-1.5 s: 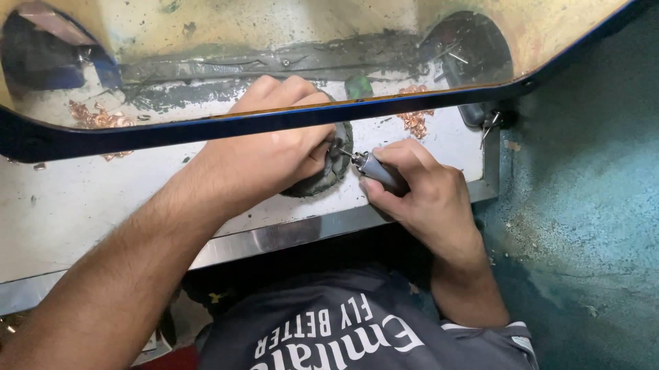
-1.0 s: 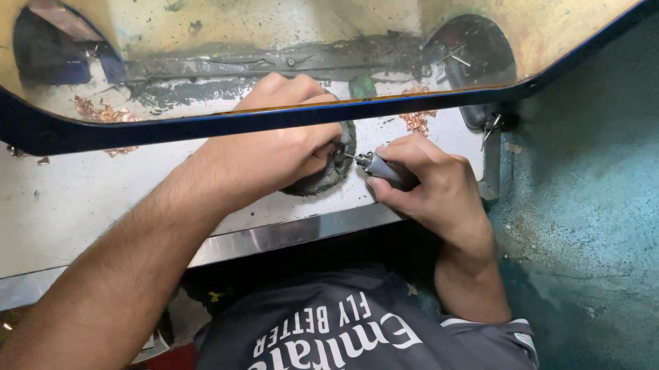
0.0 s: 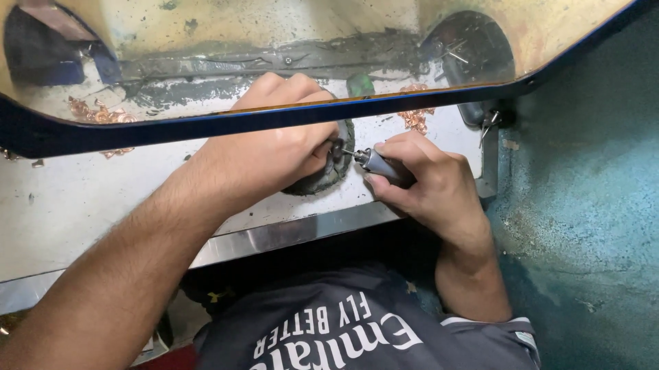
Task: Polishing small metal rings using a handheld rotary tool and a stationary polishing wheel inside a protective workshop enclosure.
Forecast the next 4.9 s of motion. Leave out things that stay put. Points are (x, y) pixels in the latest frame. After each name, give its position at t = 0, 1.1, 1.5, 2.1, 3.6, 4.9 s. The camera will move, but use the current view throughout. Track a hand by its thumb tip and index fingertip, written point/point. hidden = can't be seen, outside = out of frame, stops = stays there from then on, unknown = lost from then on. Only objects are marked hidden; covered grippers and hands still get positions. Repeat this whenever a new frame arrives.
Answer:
gray handheld rotary tool: (384, 166) (386, 169) (439, 171) (414, 167) (418, 131) (390, 154)
left hand: (312, 133)/(307, 143) (310, 137)/(309, 145) (315, 133)/(323, 129) (325, 143)/(327, 137) (325, 146)/(307, 151) (316, 134)/(311, 160)
right hand: (370, 178)/(379, 147) (371, 180)/(383, 151) (416, 175)/(442, 153) (395, 173)/(413, 152) (388, 133)/(443, 105) (372, 157)/(384, 139)

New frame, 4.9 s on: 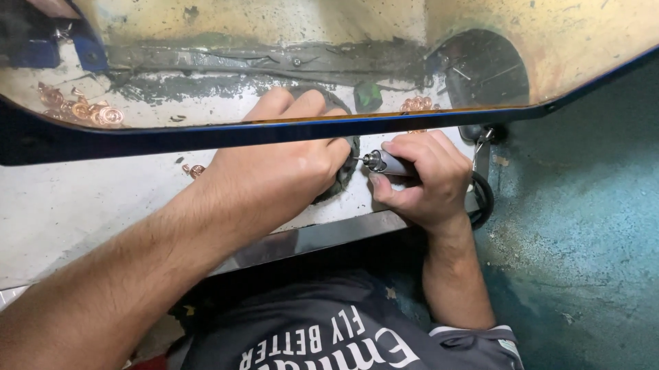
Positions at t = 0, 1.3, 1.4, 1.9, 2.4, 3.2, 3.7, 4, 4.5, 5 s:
gray handheld rotary tool: (392, 164) (441, 153) (441, 153) (437, 152) (439, 160) (469, 147) (482, 153) (479, 156) (471, 157) (409, 159)
small copper ring: hidden (342, 152) (341, 153) (340, 157) (231, 160) hidden hidden hidden hidden hidden
small copper ring: hidden hidden hidden hidden hidden hidden hidden (432, 120) (387, 142) (328, 172)
left hand: (322, 140)/(316, 168) (340, 131)/(333, 133) (332, 142)/(332, 127) (326, 137)/(334, 138) (209, 154)/(211, 152) outside (395, 182)/(416, 165) (408, 135)/(409, 145) (410, 164)/(401, 169) (364, 145)/(362, 92)
right hand: (374, 166)/(387, 148) (420, 147)/(449, 140) (419, 148)/(446, 141) (419, 149)/(443, 137) (422, 154)/(446, 140) (451, 140)/(476, 123) (487, 156)/(488, 145) (478, 155)/(480, 144) (467, 156)/(474, 141) (393, 164)/(424, 140)

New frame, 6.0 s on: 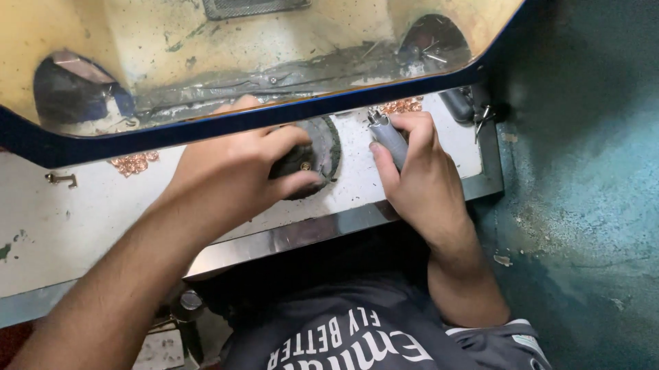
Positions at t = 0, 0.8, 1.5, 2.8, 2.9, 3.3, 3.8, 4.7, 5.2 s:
gray handheld rotary tool: (390, 141) (390, 153) (371, 173) (364, 172) (362, 172) (367, 177) (366, 173) (374, 170) (365, 177)
small copper ring: (306, 166) (316, 152) (316, 152) (317, 150) (317, 151) (316, 151) stops
left hand: (313, 182)/(304, 146) (297, 146)/(296, 155) (302, 144)/(293, 150) (307, 145)/(297, 145) (307, 144)/(297, 146) (306, 143)/(298, 147) stops
right hand: (376, 150)/(399, 122) (380, 161)/(395, 131) (360, 179)/(373, 152) (354, 180)/(361, 152) (354, 179)/(361, 152) (361, 183)/(365, 160) (357, 182)/(363, 154) (365, 177)/(378, 150) (356, 182)/(361, 159)

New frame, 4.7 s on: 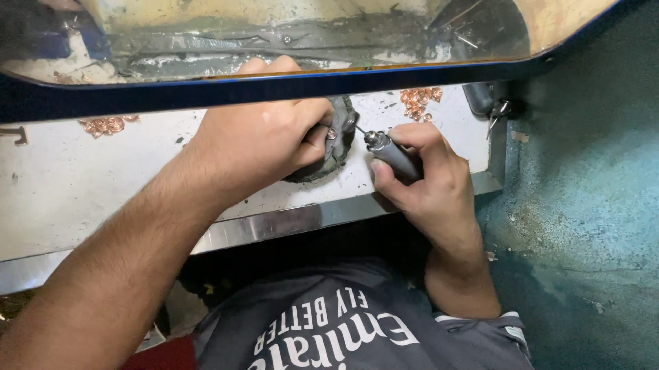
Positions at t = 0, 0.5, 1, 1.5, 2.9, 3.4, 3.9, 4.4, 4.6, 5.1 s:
gray handheld rotary tool: (392, 156) (382, 163) (400, 152) (388, 151) (380, 170) (392, 167) (385, 165) (381, 169) (380, 168) (451, 148)
small copper ring: (332, 134) (332, 135) (332, 136) (332, 136) (335, 128) (337, 130) (337, 128) (332, 125) (330, 124) (324, 120)
left hand: (319, 122)/(304, 124) (317, 117)/(308, 125) (317, 130)/(320, 128) (318, 128)/(308, 127) (322, 117)/(313, 120) (324, 123)/(310, 121) (316, 125)/(306, 126) (316, 118)/(306, 125) (316, 122)/(305, 127) (305, 95)/(302, 111)
right hand: (380, 163)/(400, 135) (370, 168)/(381, 144) (378, 167)/(399, 131) (370, 163)/(381, 133) (363, 172)/(388, 153) (377, 168)/(401, 149) (370, 169)/(393, 143) (365, 172)/(384, 150) (364, 173)/(383, 150) (442, 144)/(464, 132)

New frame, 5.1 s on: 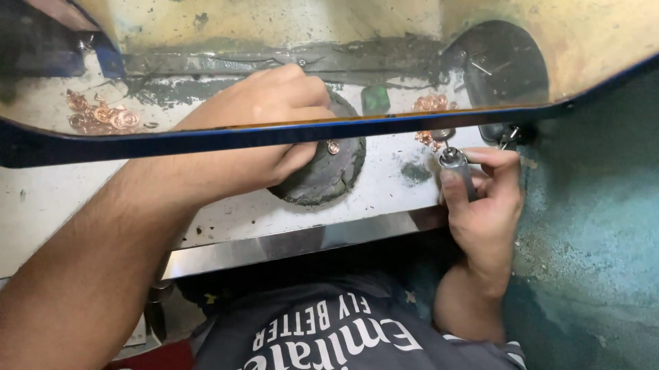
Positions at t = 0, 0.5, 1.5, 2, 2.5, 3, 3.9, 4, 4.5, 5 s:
gray handheld rotary tool: (458, 175) (453, 180) (486, 181) (513, 195) (515, 194) (516, 194) (436, 175) (428, 162) (414, 146) (426, 184)
small copper ring: (334, 147) (335, 150) (207, 167) hidden hidden hidden hidden hidden hidden hidden
left hand: (316, 121)/(312, 137) (335, 131)/(317, 134) (187, 180)/(202, 156) (429, 158)/(407, 167) (431, 138)/(420, 156) (444, 153)/(433, 151) (352, 155)/(357, 113) (359, 158)/(370, 106) (367, 159)/(365, 113) (343, 150)/(331, 144)
right hand: (450, 171)/(472, 159) (440, 178)/(464, 161) (489, 173)/(504, 163) (540, 191)/(523, 172) (538, 200)/(528, 174) (542, 198)/(527, 169) (423, 175)/(445, 153) (413, 159)/(440, 136) (399, 146)/(422, 127) (415, 187)/(427, 163)

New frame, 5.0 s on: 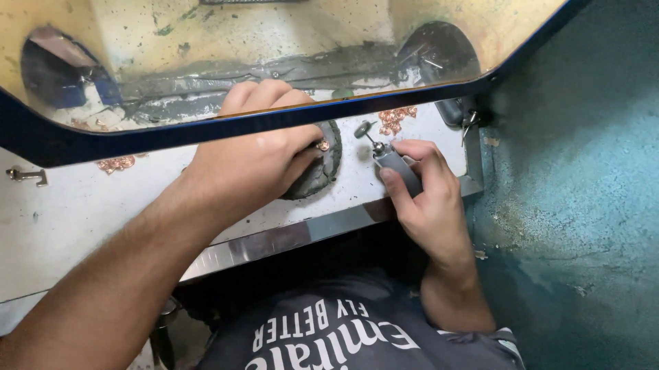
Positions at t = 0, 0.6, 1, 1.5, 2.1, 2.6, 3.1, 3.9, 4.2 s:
gray handheld rotary tool: (397, 169) (373, 175) (368, 175) (370, 175) (368, 169) (364, 173) (378, 168) (372, 159) (375, 160)
left hand: (319, 146)/(308, 142) (303, 131)/(298, 146) (299, 135)/(306, 135) (300, 131)/(305, 138) (302, 138)/(307, 131) (299, 138)/(307, 131) (303, 133)/(313, 128) (306, 124)/(313, 118) (308, 127)/(314, 122)
right hand: (388, 172)/(397, 150) (354, 181)/(372, 156) (354, 181)/(366, 154) (354, 181)/(367, 155) (353, 176)/(368, 149) (350, 180)/(363, 152) (364, 175)/(377, 150) (359, 169)/(364, 143) (362, 171)/(368, 146)

